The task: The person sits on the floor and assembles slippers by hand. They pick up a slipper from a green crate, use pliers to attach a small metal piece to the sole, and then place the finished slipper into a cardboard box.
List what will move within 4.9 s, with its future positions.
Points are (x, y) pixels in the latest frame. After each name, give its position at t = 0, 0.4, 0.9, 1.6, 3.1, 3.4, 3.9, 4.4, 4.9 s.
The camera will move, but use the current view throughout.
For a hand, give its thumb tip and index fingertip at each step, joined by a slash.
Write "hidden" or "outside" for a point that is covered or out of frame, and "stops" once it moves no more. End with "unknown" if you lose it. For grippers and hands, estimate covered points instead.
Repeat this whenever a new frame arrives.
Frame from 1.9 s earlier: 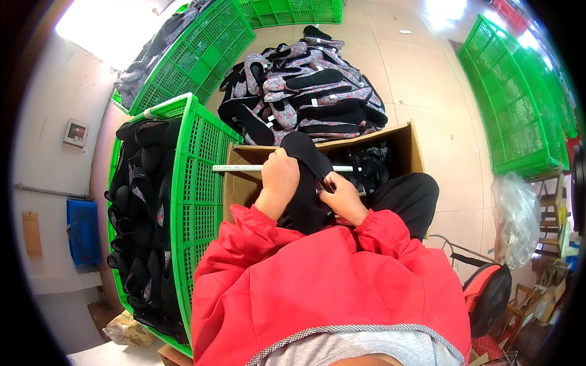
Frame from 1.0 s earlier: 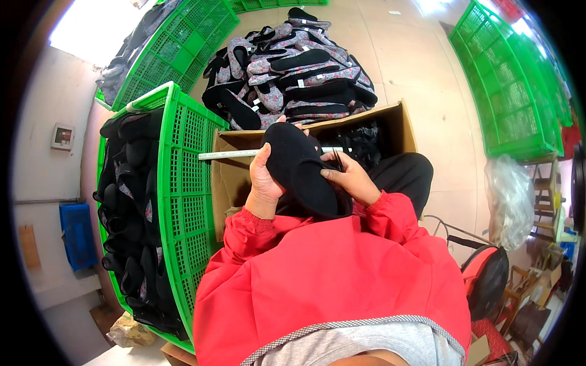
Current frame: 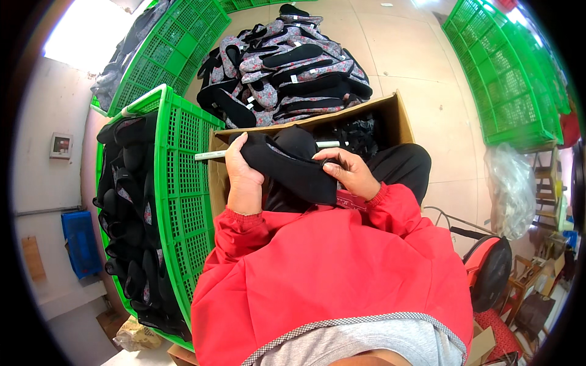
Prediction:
black cloth slipper with floral lining: (288, 170) (294, 167) (277, 166) (313, 155) hidden hidden hidden hidden hidden
small metal thread snips: (330, 162) (341, 149) (357, 149) (386, 147) (360, 157) (368, 160) (394, 151) (440, 166) (436, 166)
left hand: (245, 134)/(251, 132) (251, 138)/(258, 137) (234, 147)/(230, 135) (273, 149)/(271, 137) (136, 222)/(124, 225) (154, 216)/(140, 216) (146, 217)/(133, 217) (257, 124)/(252, 101) (351, 109)/(360, 100)
right hand: (325, 166)/(317, 158) (322, 151)/(322, 147) (345, 145)/(335, 143) (377, 142)/(368, 138) (360, 146)/(356, 147) (370, 150)/(365, 151) (385, 149)/(380, 147) (431, 159)/(431, 152) (428, 159)/(429, 153)

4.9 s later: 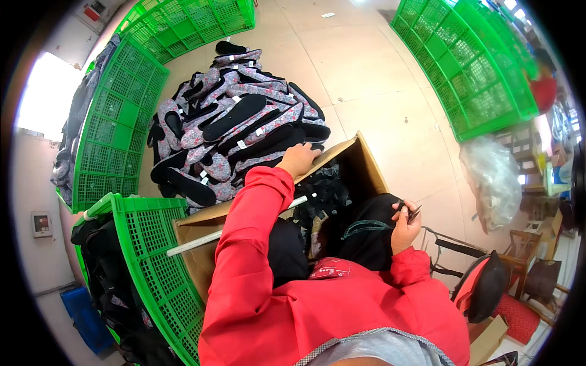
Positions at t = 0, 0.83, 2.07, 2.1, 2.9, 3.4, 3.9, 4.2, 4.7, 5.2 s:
floral-lined slipper with black sole: (279, 157) (246, 165) (278, 294) (278, 295) (277, 297) (277, 303) stops
small metal thread snips: (414, 214) hidden (322, 264) (322, 265) (316, 260) (316, 261) (319, 256) (309, 271) (300, 279) (298, 279)
left hand: (310, 163)/(318, 149) (188, 145)/(194, 130) (286, 259)/(290, 250) (287, 258)/(290, 249) (282, 260)/(280, 248) (289, 281)/(286, 278) (286, 278)/(282, 277) (286, 279)/(284, 277) (287, 277)/(286, 275) (288, 275)/(286, 272)
right hand: (404, 208)/(405, 201) (399, 205)/(400, 198) (310, 273)/(303, 265) (310, 273)/(303, 265) (302, 270)/(306, 270) (303, 270)/(306, 270) (309, 262)/(306, 261) (317, 274)/(316, 262) (308, 282)/(313, 274) (305, 281)/(311, 274)

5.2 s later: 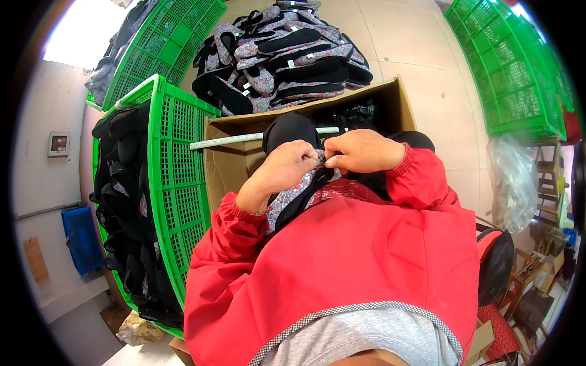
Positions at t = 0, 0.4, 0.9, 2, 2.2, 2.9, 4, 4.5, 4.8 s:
floral-lined slipper with black sole: (293, 198) (295, 190) (306, 187) (305, 181) (309, 179) (309, 179) (308, 173) stops
small metal thread snips: (323, 163) (329, 165) (326, 167) (319, 171) (320, 171) (319, 167) (315, 171) stops
left hand: (313, 160)/(312, 160) (305, 152)/(304, 150) (307, 180)/(304, 169) (291, 178)/(295, 172) (302, 179)/(303, 176) (306, 172)/(301, 167) (301, 174)/(304, 174) stops

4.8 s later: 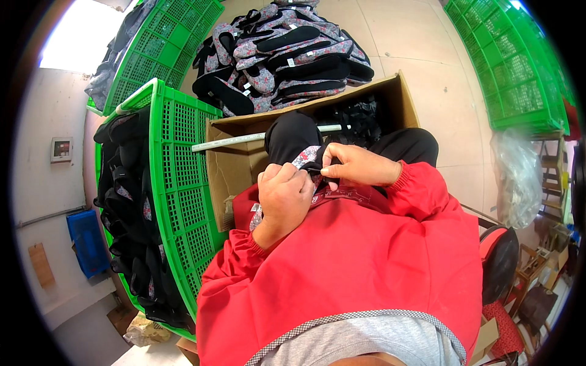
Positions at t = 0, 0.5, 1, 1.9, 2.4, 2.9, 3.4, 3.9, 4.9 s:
floral-lined slipper with black sole: (309, 170) (300, 189) (298, 185) (302, 186) (301, 187) (302, 188) (304, 187) (306, 184) (316, 182)
small metal thread snips: (318, 172) (351, 156) (339, 151) (337, 165) (326, 157) (330, 151) (331, 152) (340, 151) (335, 175)
left hand: (304, 177)/(305, 178) (321, 131)/(318, 133) (312, 140)/(312, 147) (322, 144)/(313, 150) (327, 141)/(319, 146) (333, 140)/(325, 145) (331, 142)/(329, 146) (331, 134)/(331, 137) (322, 167)/(324, 160)
right hand: (324, 172)/(330, 170) (339, 170)/(334, 154) (328, 153)/(325, 146) (345, 166)/(344, 168) (333, 158)/(338, 161) (331, 153)/(335, 162) (332, 153)/(336, 162) (348, 151)/(347, 158) (337, 182)/(337, 170)

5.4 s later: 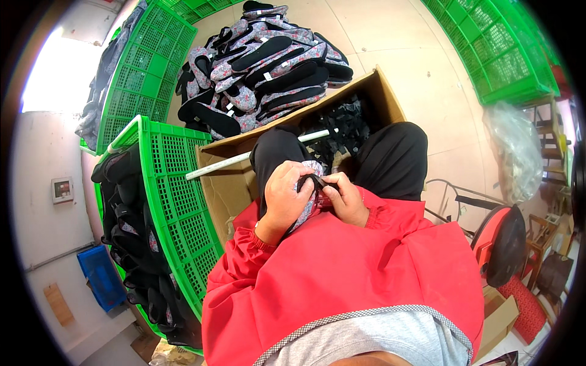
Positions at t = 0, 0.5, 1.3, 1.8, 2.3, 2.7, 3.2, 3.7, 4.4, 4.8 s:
floral-lined slipper with black sole: (308, 195) (309, 188) (322, 162) (321, 171) (305, 206) (309, 200) (322, 182) (314, 193) (313, 194) (308, 199)
small metal thread snips: (321, 184) (333, 169) (331, 114) (329, 115) (322, 153) (318, 147) (315, 143) (329, 153) (326, 171) (325, 144)
left hand: (308, 180)/(309, 174) (305, 181)/(304, 167) (315, 143)/(307, 133) (300, 143)/(299, 117) (292, 186)/(292, 176) (294, 185)/(315, 179) (308, 179)/(321, 158) (300, 161)/(301, 180) (298, 156)/(298, 171) (293, 154)/(295, 167)
right hand: (325, 188)/(324, 181) (330, 175)/(334, 164) (323, 130)/(329, 105) (323, 128)/(318, 104) (325, 175)/(303, 152) (312, 172)/(301, 155) (311, 155)/(301, 148) (321, 164)/(316, 162) (316, 177)/(324, 174) (319, 155)/(322, 138)

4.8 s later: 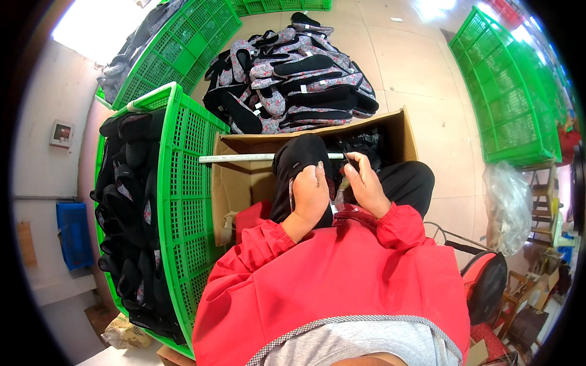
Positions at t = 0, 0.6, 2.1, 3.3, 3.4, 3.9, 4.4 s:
floral-lined slipper with black sole: (323, 209) (329, 208) (329, 205) (312, 190) stops
small metal thread snips: (351, 163) (328, 161) (329, 166) (315, 158) stops
left hand: (322, 164)/(319, 177) (323, 174)/(322, 175) (321, 175)/(321, 177) (303, 160)/(300, 156) (303, 159)/(300, 156) (299, 153)/(296, 152) (301, 151)/(301, 149)
right hand: (344, 170)/(349, 157) (331, 169)/(332, 155) (328, 173)/(326, 157) (318, 168)/(314, 152) (319, 167)/(315, 152) (326, 158)/(321, 150) (324, 158)/(323, 149)

